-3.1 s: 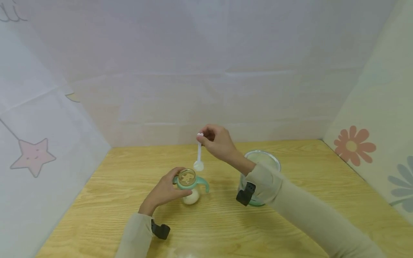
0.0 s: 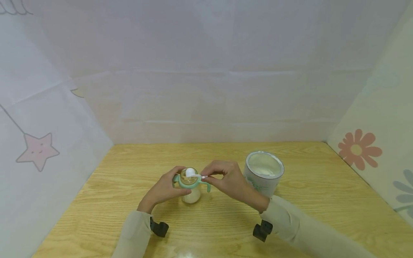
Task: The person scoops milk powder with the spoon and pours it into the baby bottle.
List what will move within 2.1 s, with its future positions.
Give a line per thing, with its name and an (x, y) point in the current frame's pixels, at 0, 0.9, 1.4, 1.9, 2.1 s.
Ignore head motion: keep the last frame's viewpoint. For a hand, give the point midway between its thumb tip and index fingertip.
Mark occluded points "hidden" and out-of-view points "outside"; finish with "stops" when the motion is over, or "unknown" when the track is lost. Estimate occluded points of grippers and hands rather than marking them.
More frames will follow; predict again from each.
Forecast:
white plastic measuring spoon: (196, 175) (196, 176) (196, 172) (203, 166) (206, 164)
left hand: (194, 181) (194, 180) (194, 177) (196, 174) (198, 172)
right hand: (205, 180) (206, 182) (207, 177) (214, 169) (216, 166)

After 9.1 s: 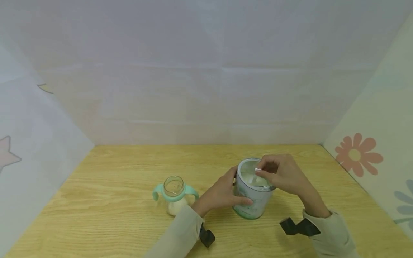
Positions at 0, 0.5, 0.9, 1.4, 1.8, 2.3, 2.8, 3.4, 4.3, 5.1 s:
white plastic measuring spoon: (255, 178) (255, 180) (256, 176) (260, 175) (263, 174) (265, 174) (265, 174) (269, 167) (268, 162) (255, 159)
right hand: (260, 175) (259, 175) (261, 169) (265, 163) (269, 160) (272, 160) (274, 157) (281, 148) (282, 143) (267, 140)

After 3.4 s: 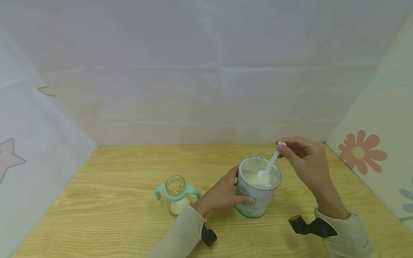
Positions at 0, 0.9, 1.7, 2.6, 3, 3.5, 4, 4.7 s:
white plastic measuring spoon: (270, 166) (269, 160) (256, 158) (236, 158) (225, 158) (207, 160) (196, 163) (189, 167)
right hand: (282, 147) (283, 141) (267, 138) (246, 136) (235, 135) (216, 138) (204, 140) (197, 145)

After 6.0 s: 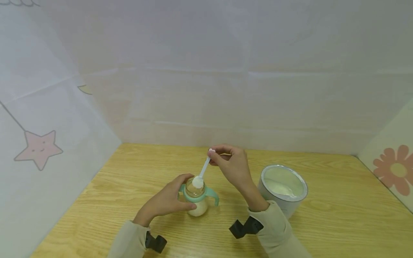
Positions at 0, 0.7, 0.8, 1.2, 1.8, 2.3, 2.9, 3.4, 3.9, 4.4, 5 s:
white plastic measuring spoon: (203, 171) (202, 171) (202, 171) (202, 172) (201, 173) (199, 174) (199, 175) stops
right hand: (213, 153) (211, 155) (211, 155) (211, 156) (209, 160) (208, 163) (208, 167) (208, 169) (208, 172) (207, 174) (208, 178)

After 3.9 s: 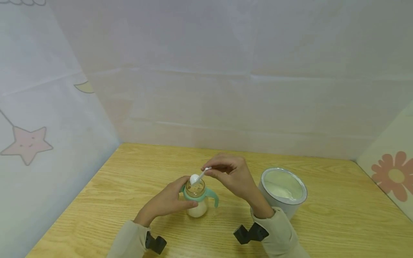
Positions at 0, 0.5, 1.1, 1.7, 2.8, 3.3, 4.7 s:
right hand: (209, 172) (208, 174) (209, 179) (210, 183) (218, 185) (221, 188) (224, 192)

